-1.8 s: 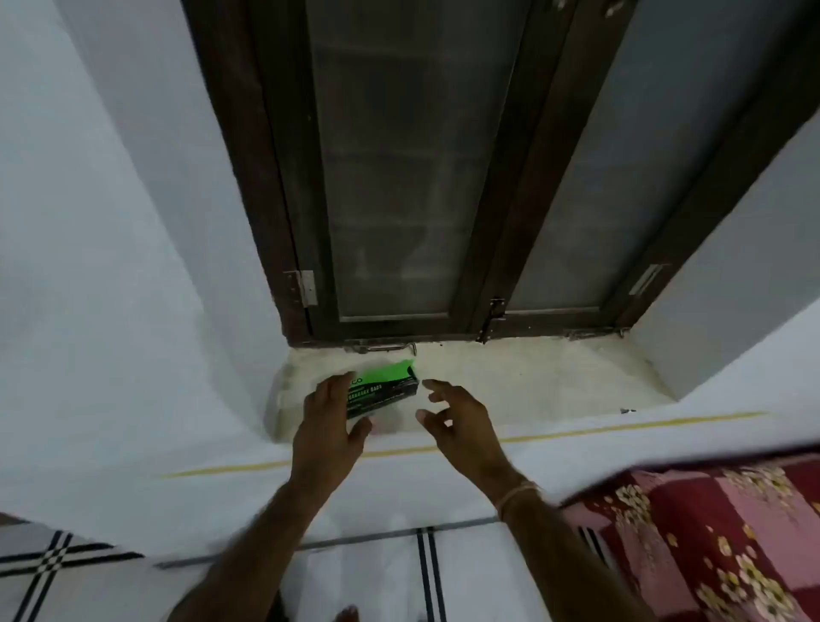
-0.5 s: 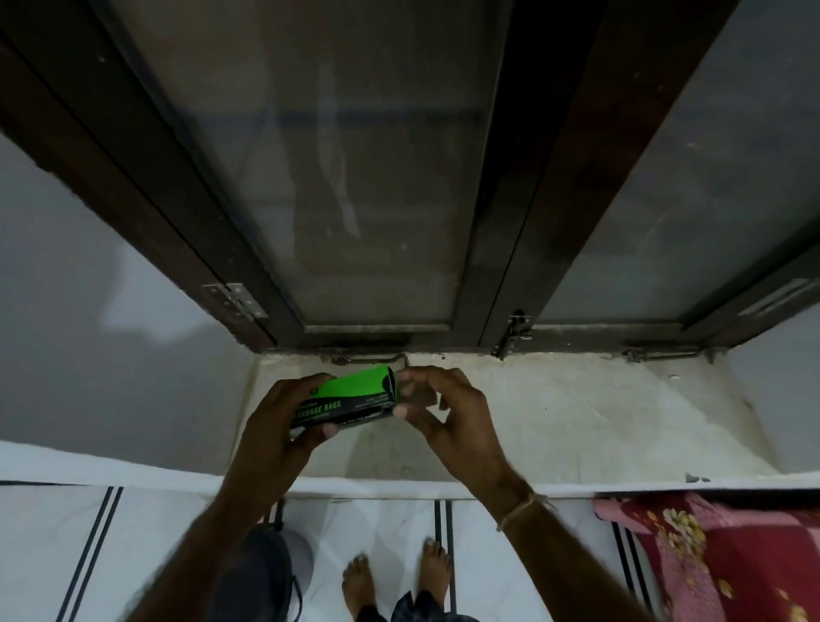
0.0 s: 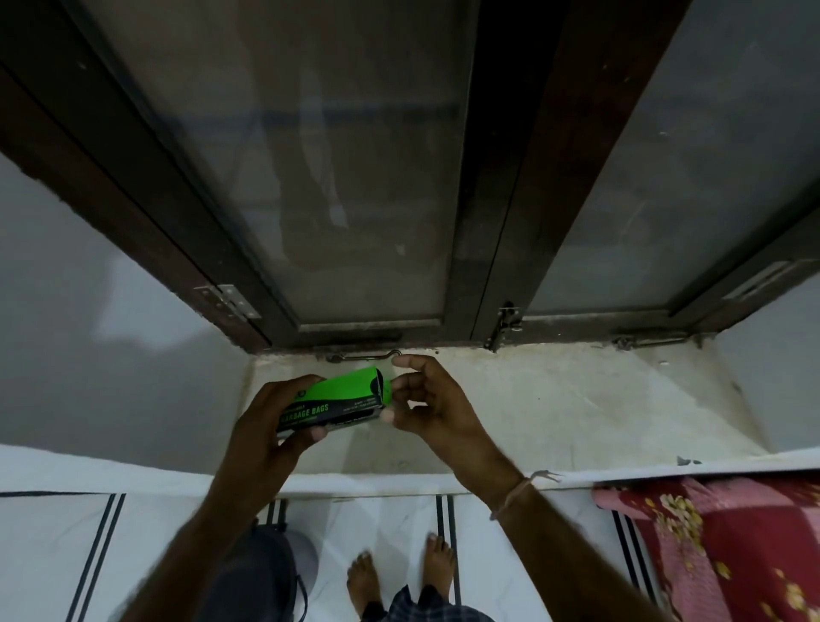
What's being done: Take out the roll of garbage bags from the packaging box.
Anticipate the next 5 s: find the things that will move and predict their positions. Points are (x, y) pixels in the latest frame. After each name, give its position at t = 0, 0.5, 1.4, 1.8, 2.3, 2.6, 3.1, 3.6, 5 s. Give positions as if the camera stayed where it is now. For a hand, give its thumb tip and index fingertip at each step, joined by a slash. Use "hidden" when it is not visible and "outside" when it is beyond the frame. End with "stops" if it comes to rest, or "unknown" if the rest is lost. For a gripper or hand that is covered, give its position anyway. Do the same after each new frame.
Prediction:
green and black garbage bag box: (333, 399) (339, 417) (328, 419) (330, 427) (333, 431) (330, 428) (327, 430) (325, 410) (316, 405)
left hand: (320, 429)/(315, 383) (323, 448)/(327, 398) (314, 452)/(311, 403) (315, 461)/(320, 406) (319, 464)/(322, 407) (314, 463)/(317, 405) (314, 460)/(317, 406) (311, 442)/(313, 384) (304, 441)/(306, 387)
right hand: (383, 417)/(393, 367) (386, 402)/(388, 383) (388, 426)/(388, 385) (390, 422)/(392, 411) (398, 412)/(399, 414) (392, 417)/(396, 410) (395, 412)/(400, 414) (390, 413)/(395, 401) (379, 405)/(383, 387)

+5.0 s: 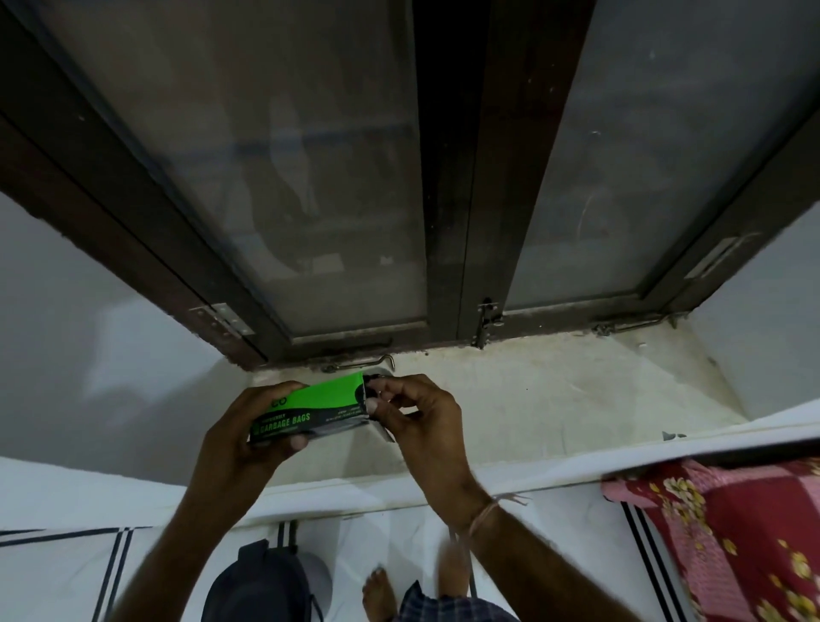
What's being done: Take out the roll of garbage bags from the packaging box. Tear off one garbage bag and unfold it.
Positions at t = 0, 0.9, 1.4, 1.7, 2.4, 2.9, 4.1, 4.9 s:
green and black garbage bag box: (311, 408) (306, 421) (300, 416) (287, 409) (314, 418) (310, 429) stops
roll of black garbage bags: hidden hidden hidden (365, 400) (433, 399) (363, 443) (232, 584) (200, 587)
single black garbage bag: hidden hidden hidden hidden hidden hidden (315, 542) (279, 560)
left hand: (302, 443)/(300, 392) (295, 456)/(295, 404) (286, 452)/(290, 402) (283, 443)/(277, 394) (298, 449)/(296, 404) (351, 417)/(349, 392) (250, 555)/(265, 498) (213, 570)/(244, 512)
right hand: (371, 404)/(374, 387) (364, 413)/(361, 415) (360, 410)/(362, 413) (394, 404)/(392, 395) (449, 397)/(455, 387) (367, 433)/(380, 422) (319, 464)/(319, 482) (274, 499)/(280, 504)

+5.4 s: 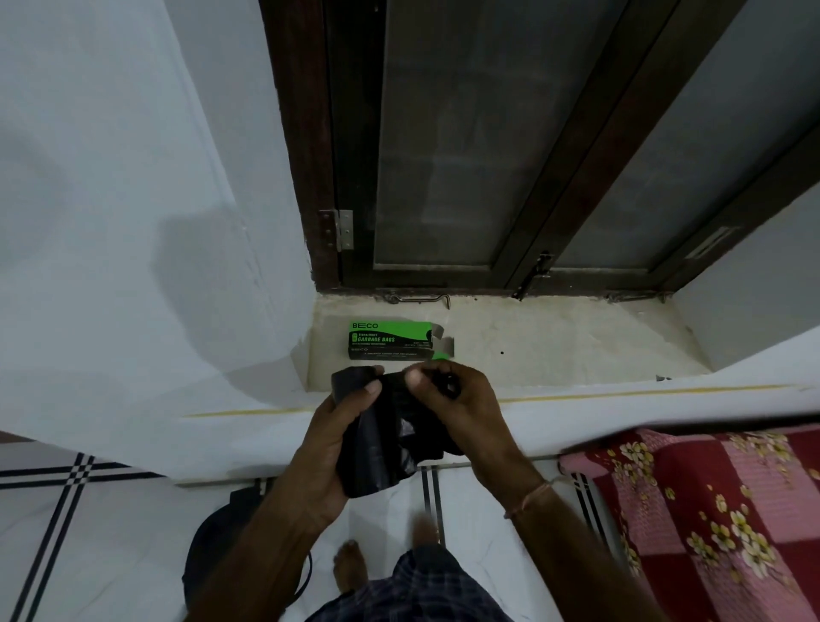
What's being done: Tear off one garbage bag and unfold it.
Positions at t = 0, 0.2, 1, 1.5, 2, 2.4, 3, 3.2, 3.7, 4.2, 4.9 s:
roll of black garbage bags: (364, 433) (377, 426) (437, 416) (466, 420) (452, 421) (437, 423) (434, 425) (439, 423) (454, 417) (446, 421) (453, 421)
single black garbage bag: (423, 418) (427, 401) (479, 400) (503, 402) (488, 395) (487, 403) (481, 395) (489, 397) (478, 396) (484, 403) (490, 405)
left hand: (380, 389)/(388, 376) (394, 391)/(398, 377) (456, 380)/(449, 372) (486, 384)/(472, 372) (460, 371)/(469, 367) (440, 371)/(443, 369) (441, 372)/(438, 373) (441, 371)/(440, 368) (444, 372)/(457, 369) (442, 376)/(456, 370) (454, 370)/(455, 374)
right hand: (409, 369)/(406, 378) (431, 364)/(429, 382) (481, 354)/(481, 362) (480, 356)/(480, 374) (491, 349)/(481, 358) (476, 373)/(469, 364) (480, 356)/(471, 360) (474, 357)/(465, 382) (476, 357)/(458, 361) (473, 365)/(469, 373) (477, 367)/(466, 369)

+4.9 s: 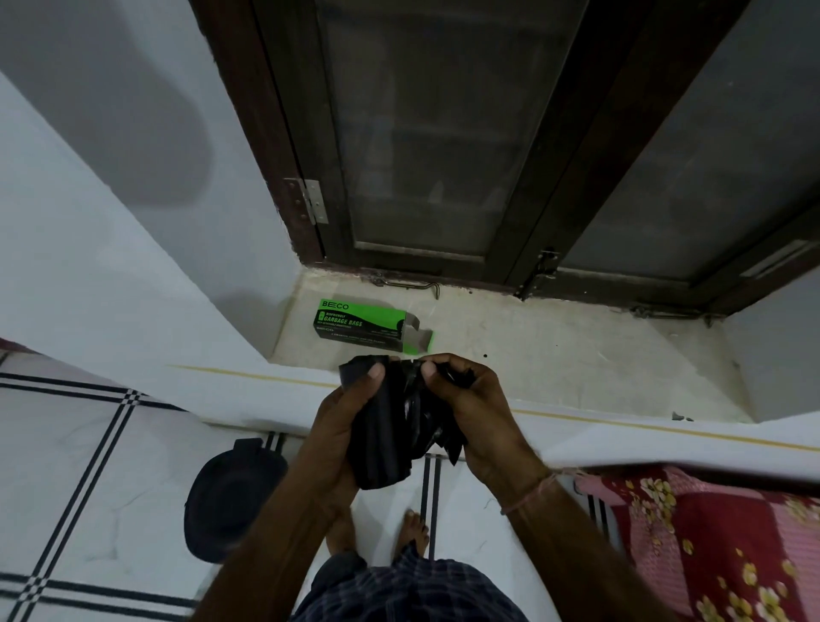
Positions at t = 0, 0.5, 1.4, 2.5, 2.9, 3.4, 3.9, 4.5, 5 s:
green and black garbage bag box: (360, 323) (360, 323) (360, 323) (360, 323) (360, 323) (375, 329) (375, 320) (383, 335) (393, 334)
roll of black garbage bags: (377, 423) (388, 423) (394, 412) (347, 376) (376, 369) (450, 345) (451, 337) (456, 341) (461, 341)
single black garbage bag: (430, 413) (441, 414) (439, 411) (404, 461) (406, 461) (475, 414) (497, 395) (499, 391) (502, 388)
left hand: (382, 369)/(399, 373) (394, 374)/(408, 373) (387, 361)/(403, 364) (345, 319)/(353, 316) (351, 311)/(372, 323) (380, 357)/(402, 313) (395, 344)/(409, 290) (396, 363)/(421, 309) (418, 353)/(408, 299)
right hand: (424, 369)/(413, 369) (425, 366)/(418, 370) (442, 362)/(438, 371) (364, 379)/(356, 350) (393, 373)/(384, 358) (460, 345)/(454, 341) (457, 341)/(456, 324) (460, 354)/(457, 322) (465, 357)/(460, 330)

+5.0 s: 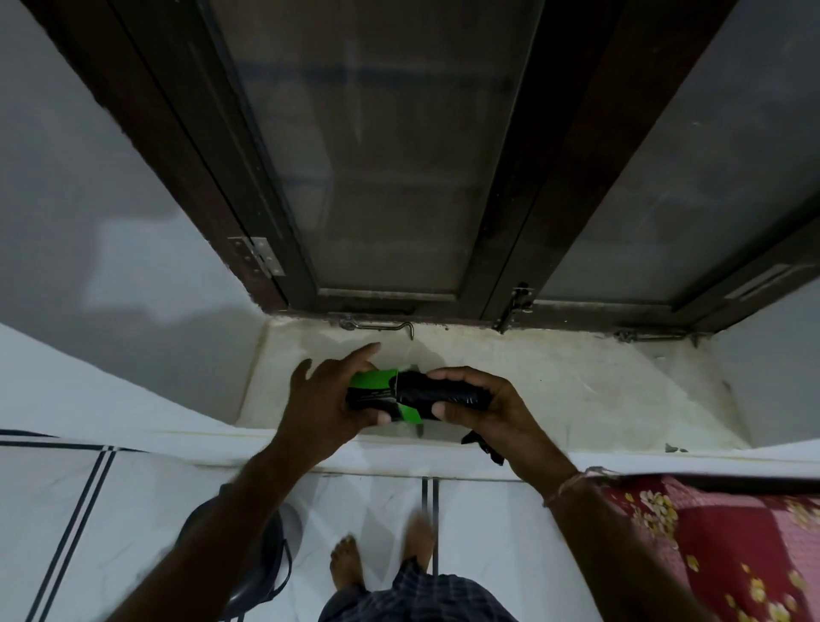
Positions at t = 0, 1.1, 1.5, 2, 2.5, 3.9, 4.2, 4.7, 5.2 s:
green and black garbage bag box: (363, 391) (358, 394) (355, 394) (350, 395) (334, 395) (333, 401) (345, 376) (335, 376) (335, 376)
roll of black garbage bags: (436, 394) (412, 383) hidden hidden hidden hidden hidden hidden hidden
single black garbage bag: (482, 444) (446, 444) (441, 447) (427, 449) (416, 449) (390, 453) (401, 436) (390, 455) outside
left hand: (389, 413)/(377, 350) (371, 427)/(343, 383) (371, 420)/(343, 379) (370, 421)/(340, 377) (350, 425)/(324, 379) (343, 429)/(329, 384) (345, 393)/(337, 362) (342, 416)/(331, 401) outside
right hand: (440, 412)/(434, 381) (430, 385)/(427, 372) (413, 399)/(418, 371) (403, 398)/(399, 373) (411, 387)/(413, 363) (376, 385)/(384, 391) (378, 384)/(384, 368) (399, 385)/(381, 387) (120, 620)/(128, 603)

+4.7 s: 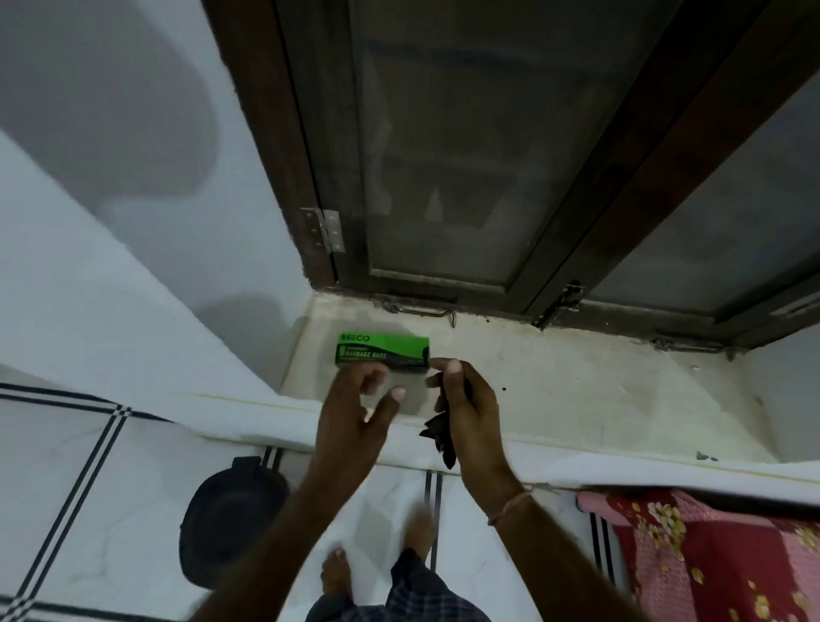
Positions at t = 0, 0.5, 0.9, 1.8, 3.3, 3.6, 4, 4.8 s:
single black garbage bag: (441, 432) (191, 607) outside outside outside outside outside outside
left hand: (400, 390)/(387, 375) (179, 569)/(196, 586) outside outside outside outside outside outside
right hand: (455, 365)/(434, 366) (193, 558)/(191, 545) outside outside outside outside outside outside

